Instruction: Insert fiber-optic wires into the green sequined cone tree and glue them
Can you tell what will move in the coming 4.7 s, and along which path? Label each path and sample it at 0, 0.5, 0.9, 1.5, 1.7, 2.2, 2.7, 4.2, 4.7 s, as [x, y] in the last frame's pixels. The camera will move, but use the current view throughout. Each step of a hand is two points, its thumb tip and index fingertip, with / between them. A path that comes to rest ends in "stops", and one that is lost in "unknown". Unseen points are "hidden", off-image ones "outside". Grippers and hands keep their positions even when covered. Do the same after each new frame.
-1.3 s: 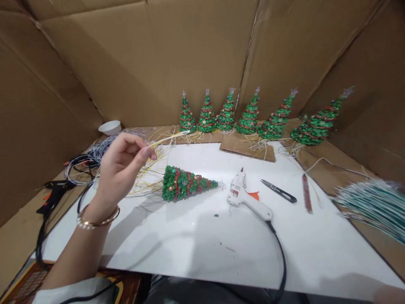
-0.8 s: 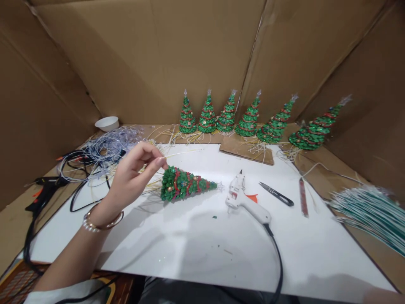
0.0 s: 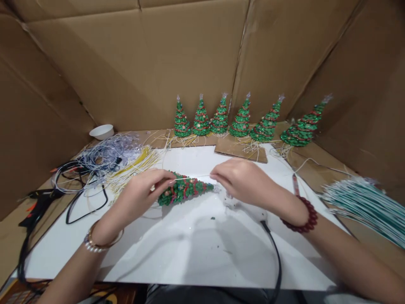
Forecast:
green sequined cone tree: [182, 189] [182, 189] [182, 188] [176, 194] [175, 201] [176, 197] [172, 208] [174, 197] [176, 180]
thin pale fiber-optic wire: [192, 177] [183, 184] [200, 182] [202, 186] [203, 186] [202, 184] [204, 184] [201, 188] [201, 181]
left hand: [172, 184]/[174, 184] [169, 181]/[169, 185] [168, 184]/[166, 187] [159, 216]/[157, 212] [156, 222]/[157, 221] [155, 212]/[155, 207] [151, 224]/[155, 222] [155, 192]/[156, 198] [154, 183]/[156, 182]
right hand: [211, 177]/[215, 184] [202, 192]/[196, 194] [208, 178]/[207, 183] [208, 182]/[207, 186] [207, 184]/[207, 187] [207, 184]/[207, 187] [208, 181]/[208, 183] [208, 185]/[206, 189] [208, 179]/[206, 183]

